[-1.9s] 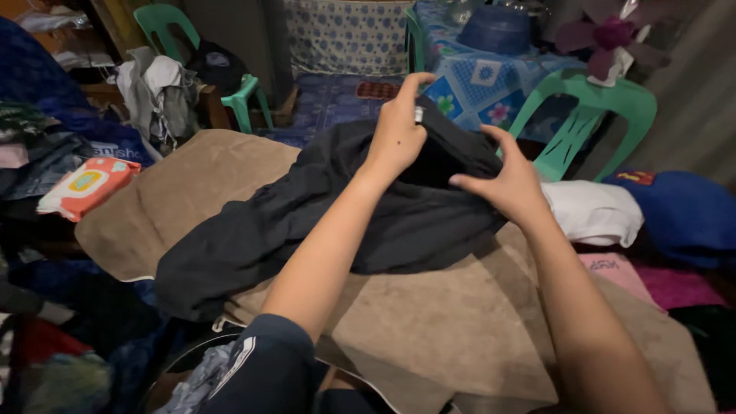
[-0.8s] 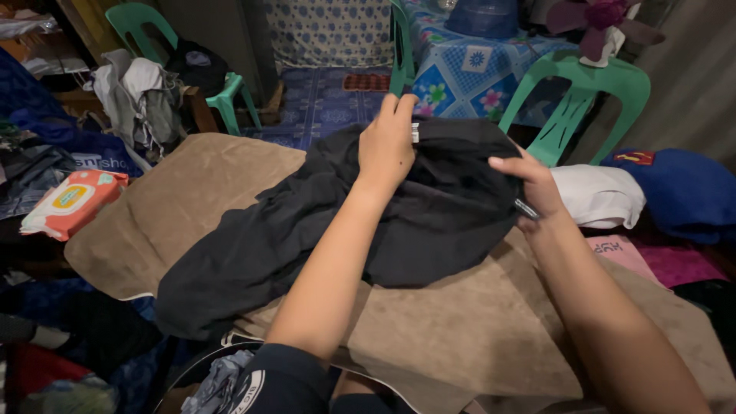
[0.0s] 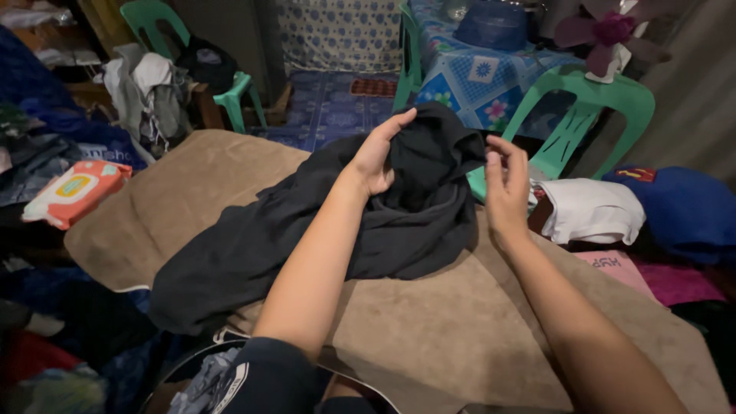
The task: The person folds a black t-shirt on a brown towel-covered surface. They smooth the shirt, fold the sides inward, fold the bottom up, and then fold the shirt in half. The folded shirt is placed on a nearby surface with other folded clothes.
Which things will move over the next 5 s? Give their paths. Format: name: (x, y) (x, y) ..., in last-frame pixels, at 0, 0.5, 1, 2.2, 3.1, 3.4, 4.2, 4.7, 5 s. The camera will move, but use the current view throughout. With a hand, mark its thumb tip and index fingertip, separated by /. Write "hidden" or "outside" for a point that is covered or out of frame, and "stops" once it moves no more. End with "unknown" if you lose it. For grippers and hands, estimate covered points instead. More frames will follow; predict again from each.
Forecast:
black t-shirt with white print: (357, 213) (374, 210) (377, 205) (346, 212) (417, 208) (416, 205) (452, 187) (451, 159) (435, 185)
left hand: (407, 113)/(431, 123) (441, 159)/(445, 135) (391, 123)/(369, 95) (443, 204)/(422, 193) (430, 95)/(447, 105) (537, 199)/(561, 159) (425, 119)/(443, 117) (369, 77)/(362, 43) (365, 89)/(378, 81)
right hand: (491, 155)/(491, 139) (508, 154)/(516, 131) (652, 166)/(663, 182) (456, 212)/(458, 196) (524, 168)/(525, 160) (500, 176)/(497, 140) (503, 181)/(505, 152) (510, 99)/(480, 105) (495, 120)/(474, 95)

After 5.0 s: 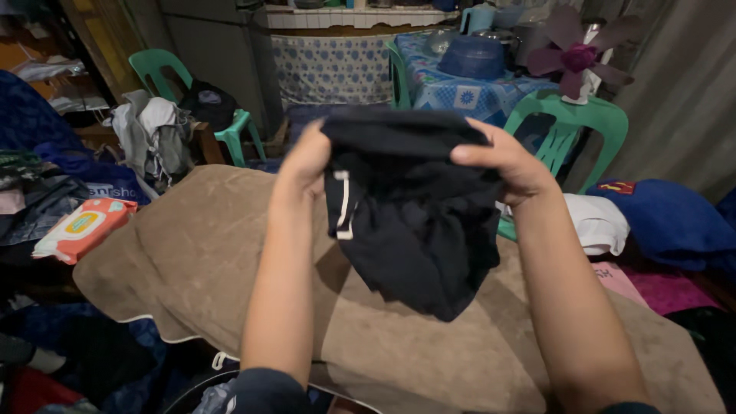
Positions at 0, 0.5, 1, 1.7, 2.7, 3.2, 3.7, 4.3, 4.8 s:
black t-shirt with white print: (416, 207) (423, 216) (425, 231) (429, 219) (429, 224) (429, 229) (435, 210) (428, 226) (373, 214)
left hand: (349, 126)/(361, 119) (363, 126)/(396, 131) (393, 154)/(408, 138) (383, 140)/(402, 146) (394, 149)/(406, 146) (399, 157)/(419, 160) (403, 159)/(415, 150) (397, 149)/(378, 152) (201, 135)/(219, 122)
right hand: (461, 147)/(442, 127) (449, 163)/(455, 142) (413, 172)/(414, 163) (468, 131)/(465, 124) (436, 158)/(421, 142) (433, 194)/(430, 174) (522, 113)/(504, 110) (437, 145)/(427, 135) (424, 231)/(409, 194)

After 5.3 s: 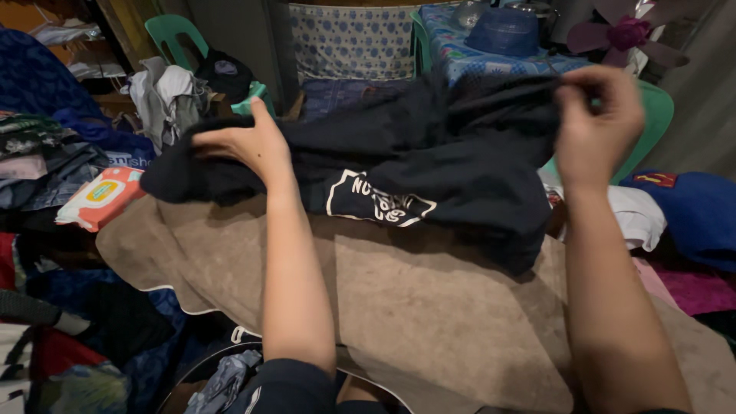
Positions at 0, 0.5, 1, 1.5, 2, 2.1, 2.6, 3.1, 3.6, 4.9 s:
black t-shirt with white print: (397, 167) (424, 216) (430, 206) (401, 213) (393, 191) (393, 191) (394, 199) (432, 159) (405, 215) (437, 194)
left hand: (249, 98)/(193, 142) (319, 105)/(300, 124) (386, 141)/(389, 131) (328, 95)/(329, 77) (303, 111)/(304, 83) (297, 116)/(300, 99) (317, 105)/(325, 101) (284, 91)/(258, 94) (258, 97)/(273, 101) (244, 122)/(259, 109)
right hand: (566, 94)/(571, 87) (523, 138)/(523, 129) (545, 148)/(541, 109) (448, 178)/(432, 171) (456, 216)/(435, 178) (455, 219)/(439, 173) (450, 207)/(447, 191) (690, 90)/(653, 118) (590, 137)/(558, 161) (718, 126)/(691, 127)

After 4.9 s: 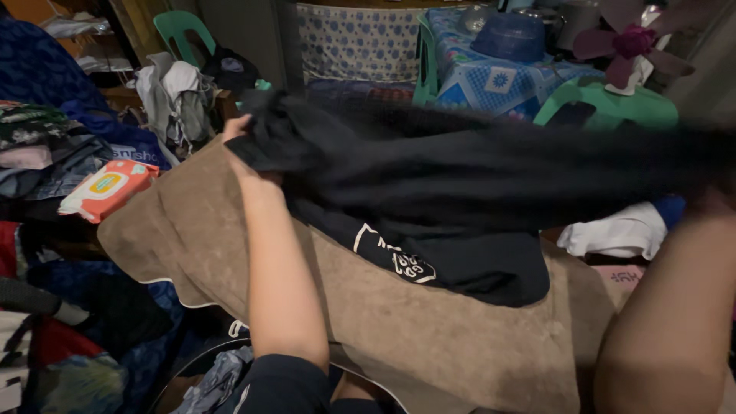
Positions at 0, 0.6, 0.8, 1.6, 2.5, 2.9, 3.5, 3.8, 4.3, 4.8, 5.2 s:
black t-shirt with white print: (437, 190) (415, 213) (414, 216) (434, 192) (425, 201) (422, 202) (413, 195) (417, 162) (409, 202) (394, 200) (427, 202)
left hand: (245, 116)/(260, 103) (242, 107)/(259, 96) (245, 114)/(261, 103) (250, 113)/(262, 102) (278, 118)/(284, 105) (270, 125)/(275, 107) (261, 123)/(266, 109) (235, 55)/(228, 48) (261, 130)/(266, 124) (285, 45)/(296, 34) (451, 150)/(454, 78)
right hand: (721, 124)/(694, 125) (626, 173)/(595, 176) (533, 211)/(527, 211) (589, 124)/(606, 122) (658, 198)/(641, 179) (609, 190)/(592, 174) (612, 200)/(598, 190) (676, 167)/(675, 143) (654, 173)/(642, 184) (636, 126)/(642, 102) (470, 130)/(467, 121)

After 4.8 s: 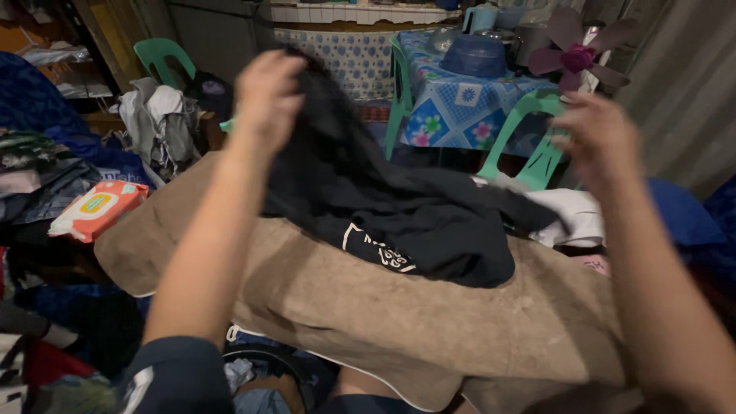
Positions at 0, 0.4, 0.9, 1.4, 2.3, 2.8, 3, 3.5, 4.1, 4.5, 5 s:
black t-shirt with white print: (379, 201) (409, 204) (463, 178) (469, 117) (429, 185) (416, 280) (419, 280) (425, 283) (436, 281) (435, 287) (425, 287)
left hand: (282, 58)/(291, 49) (427, 140)/(426, 81) (330, 166)/(319, 156) (323, 17)/(362, 28) (214, 79)/(235, 61) (228, 241)/(255, 230) (247, 171)/(243, 188) (301, 154)/(302, 148) (276, 172)/(276, 148) (270, 177)/(260, 169) (269, 233)/(272, 231)
right hand: (576, 120)/(579, 101) (443, 130)/(441, 124) (637, 77)/(617, 71) (641, 51)/(601, 57) (657, 179)/(642, 178) (665, 303)/(601, 319) (593, 224)/(589, 240) (535, 224)/(528, 220) (602, 226)/(599, 215) (584, 249)/(585, 249) (421, 229)/(411, 217)

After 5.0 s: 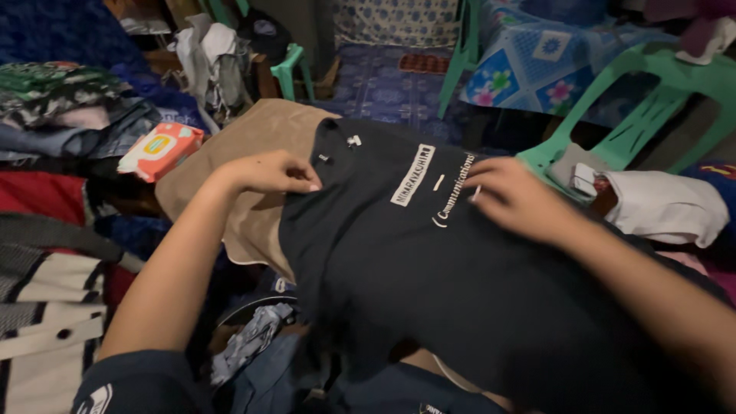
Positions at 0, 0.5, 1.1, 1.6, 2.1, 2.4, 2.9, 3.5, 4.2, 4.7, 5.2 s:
black t-shirt with white print: (471, 265) (482, 250) (479, 251) (478, 257) (459, 257) (464, 251) (470, 248) (470, 252) (468, 249) (460, 249) (471, 257)
left hand: (312, 191)/(316, 189) (310, 204)/(308, 198) (290, 152)/(295, 152) (293, 178)/(272, 181) (282, 167)/(275, 172) (308, 159)/(292, 166) (333, 169)/(309, 165) (310, 149)/(295, 154) (296, 148)/(292, 156) (303, 166)/(289, 175) (344, 138)/(323, 140)
right hand: (479, 204)/(468, 189) (388, 247)/(375, 237) (388, 249)/(374, 237) (392, 255)/(377, 242) (564, 272)/(556, 248) (688, 281)/(703, 268) (702, 286)/(722, 317) outside outside outside/(716, 310) outside/(717, 269)

